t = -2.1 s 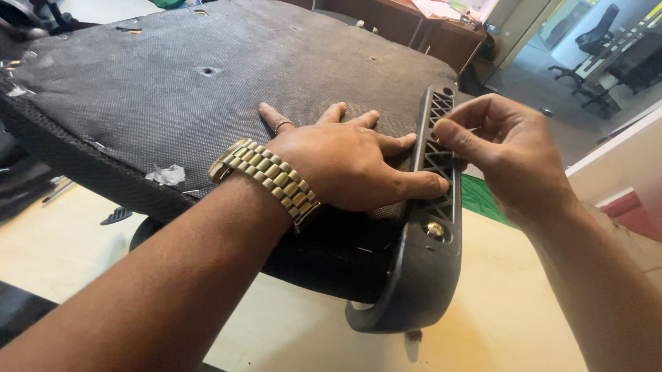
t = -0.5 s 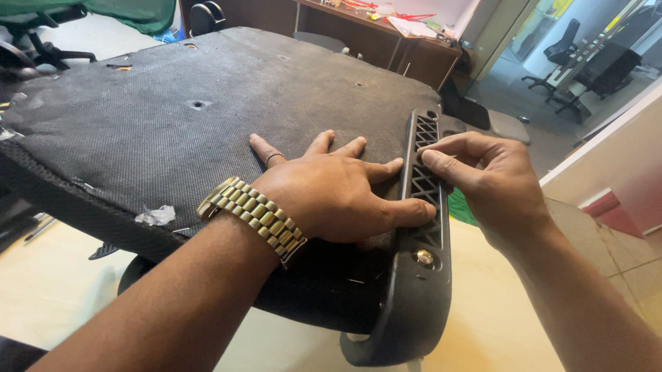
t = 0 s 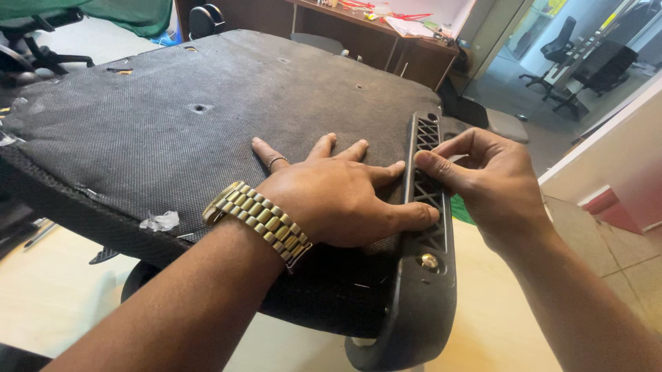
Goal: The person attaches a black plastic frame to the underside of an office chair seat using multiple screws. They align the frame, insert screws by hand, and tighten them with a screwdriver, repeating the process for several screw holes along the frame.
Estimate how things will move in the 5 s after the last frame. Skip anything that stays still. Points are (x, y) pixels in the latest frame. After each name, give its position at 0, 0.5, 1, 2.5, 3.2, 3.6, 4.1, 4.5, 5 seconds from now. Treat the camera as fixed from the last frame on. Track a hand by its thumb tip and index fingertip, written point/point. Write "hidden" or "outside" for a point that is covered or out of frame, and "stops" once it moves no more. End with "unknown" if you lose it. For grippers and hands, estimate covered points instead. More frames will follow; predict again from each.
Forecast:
black plastic armrest frame: (427, 250) (425, 252) (428, 252) (420, 255) (418, 260) stops
left hand: (433, 220)/(396, 170) (433, 220)/(396, 168) (433, 222)/(398, 170) (421, 225)/(388, 171) stops

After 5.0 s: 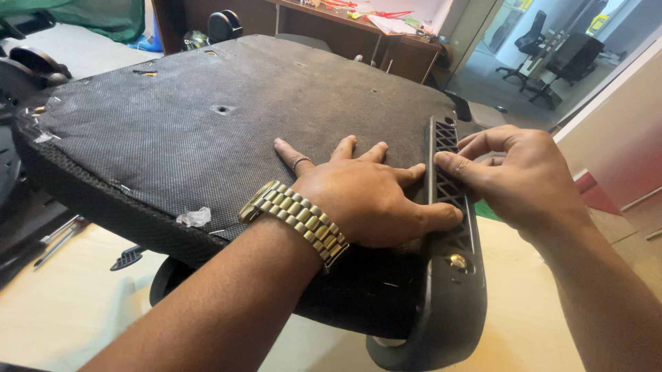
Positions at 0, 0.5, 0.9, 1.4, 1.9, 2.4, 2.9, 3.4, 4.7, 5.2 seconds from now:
black plastic armrest frame: (454, 250) (453, 250) (453, 250) (447, 246) (442, 227) (410, 216) (415, 236) (430, 241) (423, 234) (422, 232)
brass screw: hidden hidden hidden (454, 165) (485, 167) (485, 167) (485, 167) (485, 167) hidden hidden
brass screw: hidden hidden hidden hidden (434, 227) (434, 227) (434, 227) (437, 216) (493, 165) (477, 155)
left hand: (458, 221)/(415, 173) (457, 223)/(415, 172) (460, 221)/(416, 171) (459, 218)/(417, 169) (458, 210)/(423, 162) (431, 188)/(389, 149) (469, 221)/(412, 141) (487, 218)/(437, 144) (483, 208)/(446, 182) (475, 214)/(440, 188)
right hand: (446, 162)/(455, 163) (449, 165)/(446, 158) (452, 161)/(454, 166) (454, 163)/(455, 160) (488, 132)/(476, 150) (462, 241)/(459, 245) (415, 240)/(414, 233) (415, 224)/(411, 218) (496, 172)/(499, 160) (496, 148)/(495, 139)

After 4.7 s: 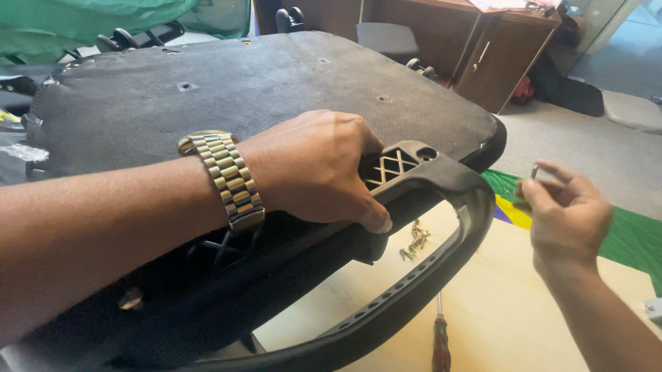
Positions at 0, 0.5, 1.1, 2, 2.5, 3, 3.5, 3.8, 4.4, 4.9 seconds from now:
brass screw: (534, 172) (438, 153) (420, 158) (413, 161) (417, 163) (421, 165) (413, 165) (422, 153) (420, 168) (417, 167)
left hand: (380, 226)/(360, 186) (358, 233)/(346, 193) (354, 234)/(343, 193) (352, 235)/(337, 197) (354, 236)/(340, 196) (353, 238)/(339, 202) (353, 239)/(342, 201) (352, 240)/(337, 202) (354, 246)/(343, 206) (356, 244)/(340, 203)
right hand: (529, 182)/(537, 165) (449, 144)/(451, 131) (429, 159)/(424, 150) (418, 163)/(420, 157) (417, 164)/(421, 160) (431, 169)/(420, 159) (417, 166)/(421, 162) (414, 168)/(418, 149) (422, 164)/(421, 161) (415, 168)/(423, 166)

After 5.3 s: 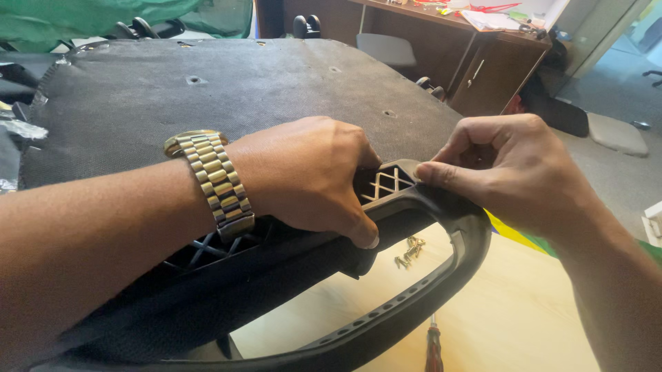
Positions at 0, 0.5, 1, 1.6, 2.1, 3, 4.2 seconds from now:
left hand: (359, 241)/(343, 204) (367, 241)/(349, 202) (360, 239)/(343, 204) (378, 245)/(353, 206) (362, 233)/(348, 199) (359, 230)/(346, 195) (362, 234)/(348, 199)
right hand: (424, 177)/(433, 176) (421, 172)/(422, 162) (425, 170)/(425, 159) (433, 181)/(431, 174) (428, 179)/(425, 171) (426, 177)/(429, 172) (424, 174)/(421, 168)

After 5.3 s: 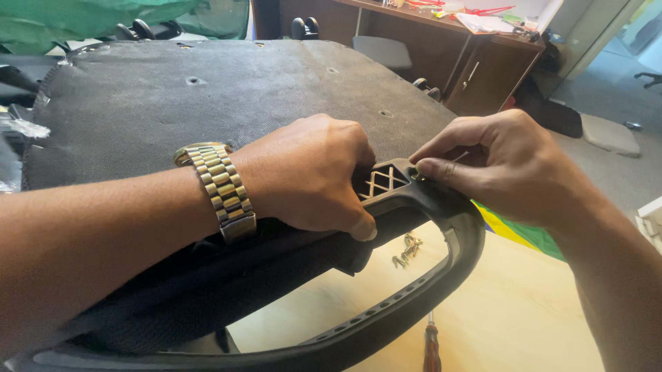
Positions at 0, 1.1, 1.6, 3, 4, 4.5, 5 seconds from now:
right hand: (422, 171)/(415, 165) (425, 178)/(419, 166) (416, 172)/(427, 170) (422, 172)/(420, 165) (431, 173)/(430, 164) (429, 176)/(432, 167) (435, 180)/(425, 171)

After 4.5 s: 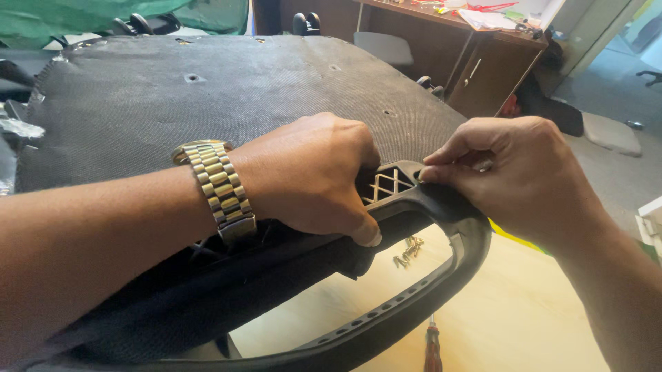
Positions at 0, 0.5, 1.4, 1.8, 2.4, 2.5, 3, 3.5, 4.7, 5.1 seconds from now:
black plastic armrest frame: (292, 248) (288, 249) (284, 242) (287, 239) (290, 239) (291, 233) (289, 228) (296, 242) (270, 262) (275, 275)
brass screw: (420, 176) (423, 177) hidden hidden hidden hidden (416, 163) (456, 155) (464, 174) (473, 182)
left hand: (365, 236)/(348, 199) (365, 239)/(348, 197) (358, 235)/(341, 197) (358, 233)/(345, 193) (363, 229)/(345, 195) (365, 228)/(349, 189) (362, 222)/(345, 185) (392, 222)/(363, 167) (485, 326)/(442, 331) (458, 235)/(463, 253)
right hand: (429, 175)/(432, 166) (435, 179)/(425, 169) (408, 171)/(438, 181) (412, 169)/(441, 186) (404, 159)/(409, 179) (409, 160)/(432, 184) (431, 165)/(418, 148) (477, 138)/(470, 144) (491, 164)/(475, 159) (502, 169)/(489, 160)

